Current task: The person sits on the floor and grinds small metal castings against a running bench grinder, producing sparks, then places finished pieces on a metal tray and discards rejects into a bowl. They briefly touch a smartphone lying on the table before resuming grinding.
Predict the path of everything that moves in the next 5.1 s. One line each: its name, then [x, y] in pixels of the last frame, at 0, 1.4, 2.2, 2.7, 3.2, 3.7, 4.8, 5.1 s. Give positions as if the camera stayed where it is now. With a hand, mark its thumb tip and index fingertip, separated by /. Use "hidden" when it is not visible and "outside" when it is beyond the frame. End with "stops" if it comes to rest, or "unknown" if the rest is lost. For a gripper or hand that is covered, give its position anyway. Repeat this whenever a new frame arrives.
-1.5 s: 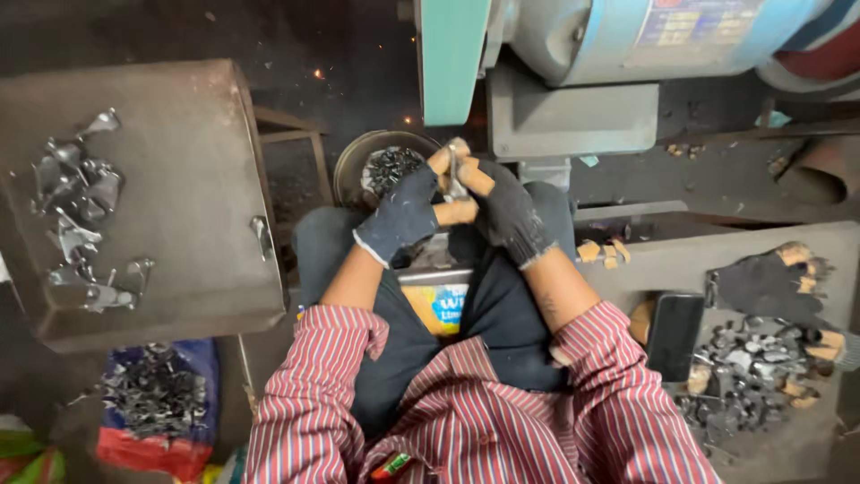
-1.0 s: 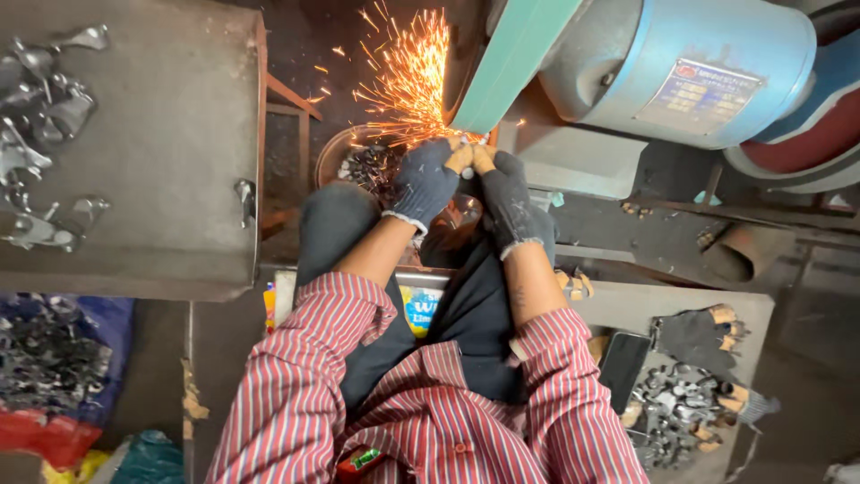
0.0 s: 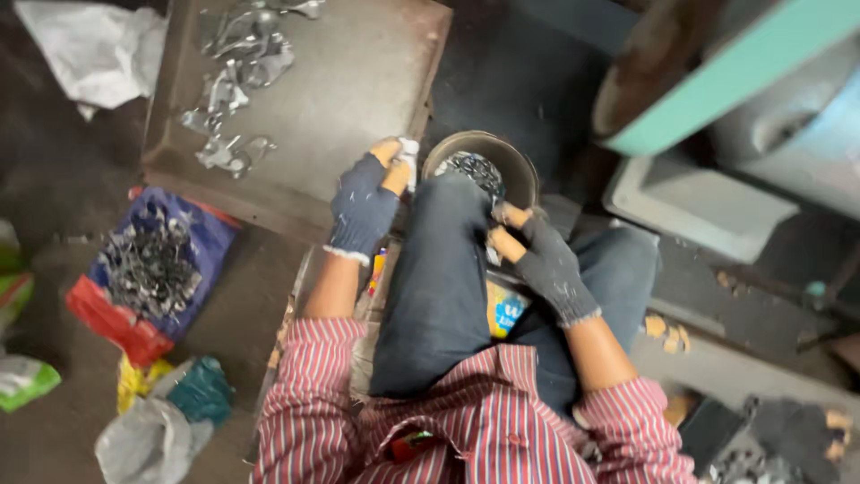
small metal fork casting: [407, 159] [592, 159] [595, 189] [588, 159] [592, 157] [592, 161] [613, 170] [618, 181]
left hand: [408, 166]/[406, 144] [593, 155]/[594, 157] [591, 205]/[590, 179] [580, 171]/[581, 157] [586, 172]/[579, 159] [584, 167]/[591, 158] [611, 176]/[600, 174] [609, 196]/[610, 183]
right hand: [497, 237]/[496, 213] [599, 167]/[593, 159] [613, 200]/[623, 182] [587, 163]/[576, 166] [610, 164]/[581, 155] [592, 161]/[581, 165] [627, 176]/[608, 173] [624, 200]/[622, 190]

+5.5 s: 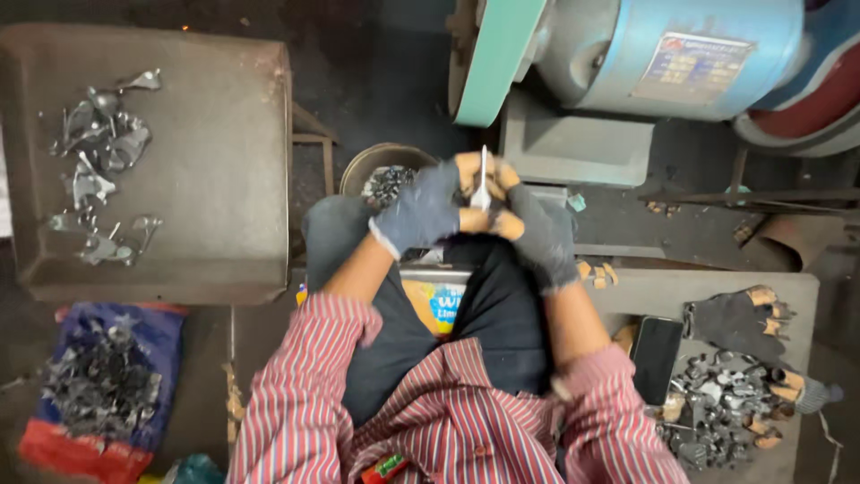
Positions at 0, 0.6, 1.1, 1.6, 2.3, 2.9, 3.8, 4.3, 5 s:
small metal fork casting: [482, 188] [469, 196] [478, 201] [470, 161] [466, 148] [505, 141] hidden hidden hidden
small metal fork casting: [145, 229] [145, 229] [145, 229] [145, 229] [145, 229] [145, 229] [256, 186] [464, 228] [472, 216]
left hand: [488, 220]/[492, 175] [453, 218]/[468, 166] [480, 232]/[481, 189] [472, 186]/[480, 166] [460, 163]/[462, 153] [508, 164]/[504, 163] [281, 204]/[252, 164] [457, 263]/[441, 215] [487, 254]/[481, 197]
right hand: [484, 211]/[491, 170] [452, 225]/[481, 156] [480, 225]/[475, 187] [461, 187]/[460, 168] [468, 158]/[462, 160] [520, 137]/[509, 138] [403, 248]/[403, 221] [474, 202]/[456, 202] [461, 234]/[447, 226]

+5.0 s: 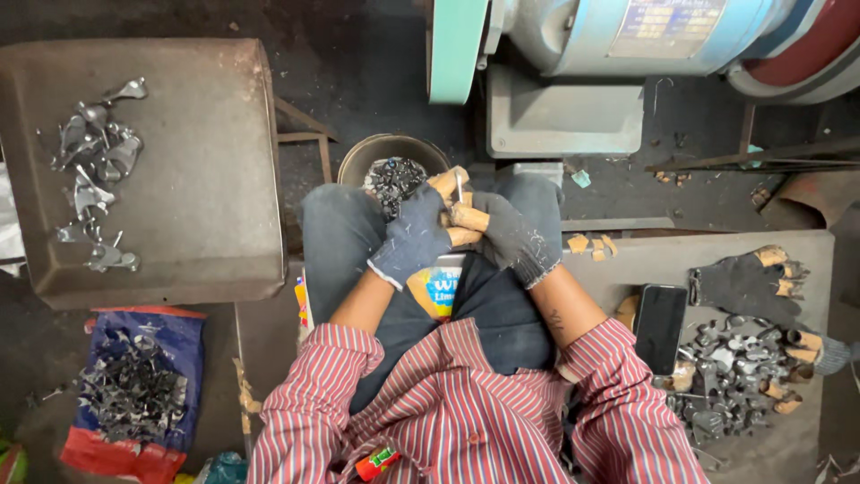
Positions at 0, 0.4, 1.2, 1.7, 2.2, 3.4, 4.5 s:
small metal fork casting: [458, 195] [452, 131] hidden hidden hidden hidden hidden
small metal fork casting: [112, 257] [112, 257] [90, 242] [232, 198] [458, 215] hidden hidden
small metal fork casting: hidden hidden hidden hidden [92, 236] [92, 236] [431, 230]
left hand: [478, 233]/[467, 175] [458, 137]/[468, 129] [156, 230]/[89, 231] [263, 215]/[230, 211] [460, 257]/[450, 195] [361, 188]/[331, 148] [431, 232]/[434, 209]
right hand: [452, 215]/[440, 209] [452, 157]/[446, 130] [422, 214]/[434, 178] [401, 239]/[404, 203] [449, 233]/[463, 242] [425, 195]/[438, 156] [441, 251]/[440, 221]

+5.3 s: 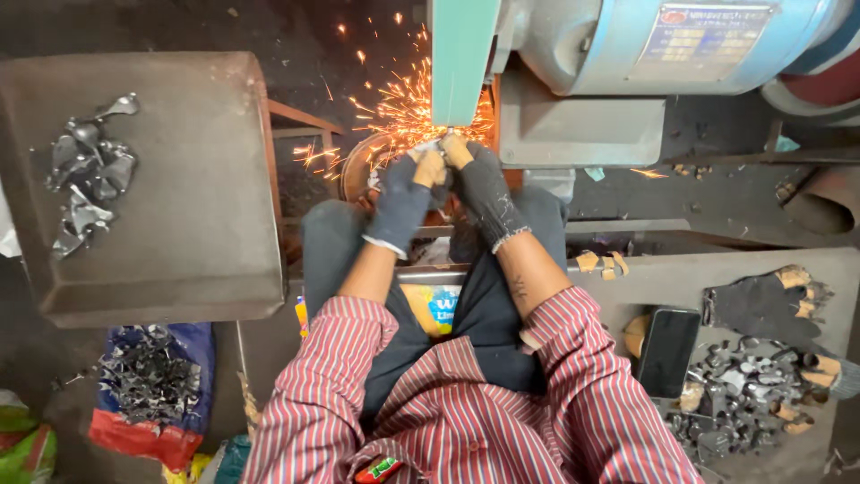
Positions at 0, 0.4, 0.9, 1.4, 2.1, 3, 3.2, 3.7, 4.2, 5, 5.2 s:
small metal fork casting: [433, 148] [458, 129] [473, 150] [449, 130] [465, 138] [478, 127] [482, 125] [462, 170] [457, 149] [464, 222] [471, 215]
left hand: [443, 154]/[449, 155] [458, 136]/[462, 133] [479, 173]/[461, 141] [447, 143]/[445, 133] [457, 154]/[465, 150] [481, 131]/[479, 137] [489, 133]/[483, 134] [470, 181]/[471, 151] [471, 171]/[476, 146] [482, 256]/[475, 205] [487, 252]/[480, 185]
right hand: [450, 139]/[439, 150] [477, 135]/[465, 133] [486, 158]/[493, 130] [453, 135]/[451, 140] [465, 140]/[459, 141] [499, 129]/[488, 129] [506, 132]/[492, 128] [468, 185]/[478, 167] [454, 177]/[452, 144] [471, 216]/[446, 219] [473, 214]/[458, 217]

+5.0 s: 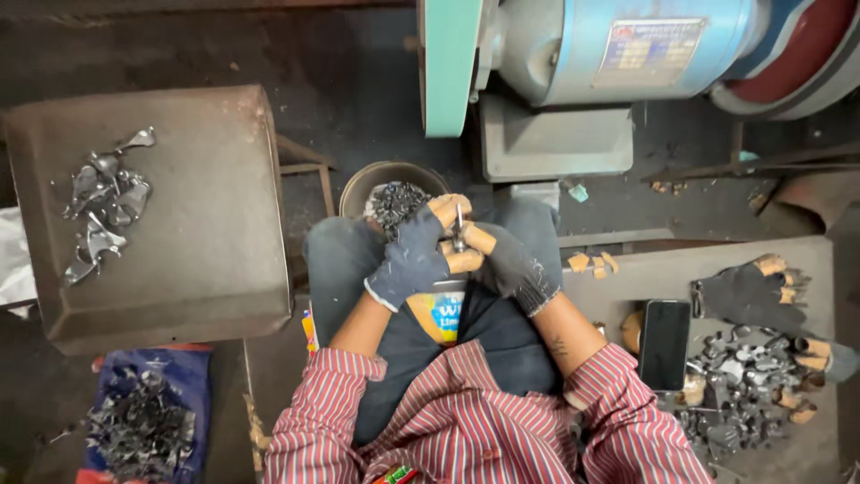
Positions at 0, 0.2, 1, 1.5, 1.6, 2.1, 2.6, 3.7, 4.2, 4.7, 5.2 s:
small metal fork casting: [458, 229] [465, 220] [455, 167] [458, 176] [448, 157] [478, 151] [462, 163] hidden hidden hidden hidden
small metal fork casting: hidden hidden hidden hidden hidden hidden hidden hidden hidden [242, 222] [458, 243]
bunch of metal fork castings: [106, 199] [106, 199] [106, 199] [106, 199] [106, 199] [106, 199] [106, 199] [217, 239] [181, 251] stops
left hand: [478, 258]/[468, 212] [482, 254]/[471, 192] [456, 191]/[458, 179] [455, 195]/[456, 164] [439, 172]/[441, 162] [476, 177]/[464, 162] [389, 168]/[370, 143] [84, 218]/[66, 222] [248, 213]/[228, 203] [273, 217]/[257, 205] [473, 276]/[457, 216]
right hand: [464, 225]/[441, 230] [467, 222]/[453, 229] [440, 179]/[439, 162] [460, 179]/[453, 186] [451, 168]/[451, 170] [490, 161]/[483, 164] [502, 150]/[501, 141] [421, 285]/[417, 260] [415, 283]/[412, 254] [381, 271]/[384, 227] [456, 242]/[443, 244]

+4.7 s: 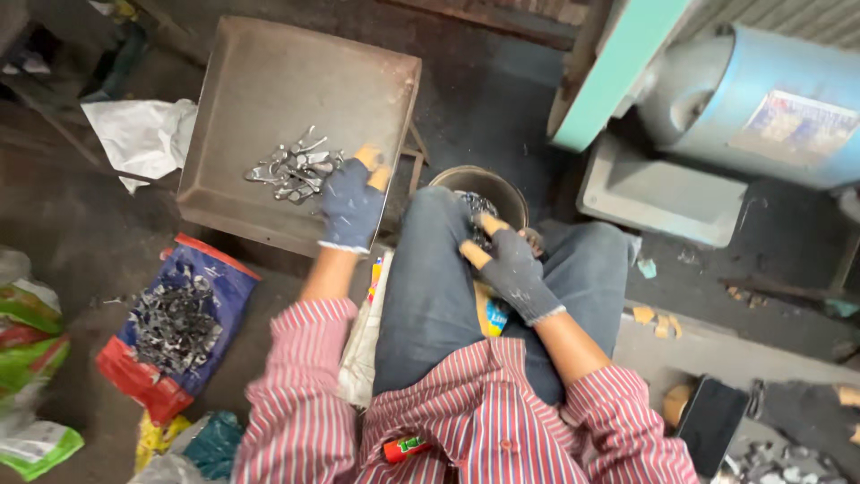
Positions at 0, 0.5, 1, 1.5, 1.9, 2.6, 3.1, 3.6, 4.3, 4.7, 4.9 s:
small metal fork casting: [365, 164] [540, 249] [557, 180] [542, 197] hidden hidden hidden hidden hidden hidden hidden
small metal fork casting: hidden [335, 196] [335, 196] [335, 196] [346, 185] [525, 264] [538, 259] [540, 260] [557, 255] [562, 182] [548, 167]
left hand: [391, 170]/[382, 155] [543, 284]/[548, 225] [566, 191]/[573, 172] [524, 220]/[529, 174] [355, 200]/[330, 177] [512, 265]/[512, 240] [538, 276]/[534, 247] [539, 275]/[534, 238] [534, 281]/[528, 254] [545, 209]/[547, 208] [538, 179]/[537, 170]
right hand: [462, 248]/[477, 213] [539, 248]/[523, 247] [541, 190]/[546, 176] [554, 216]/[558, 193] [489, 251]/[498, 232] [529, 275]/[529, 243] [550, 258]/[544, 225] [553, 258]/[537, 235] [547, 270]/[552, 242] [560, 190]/[551, 195] [541, 170]/[535, 174]

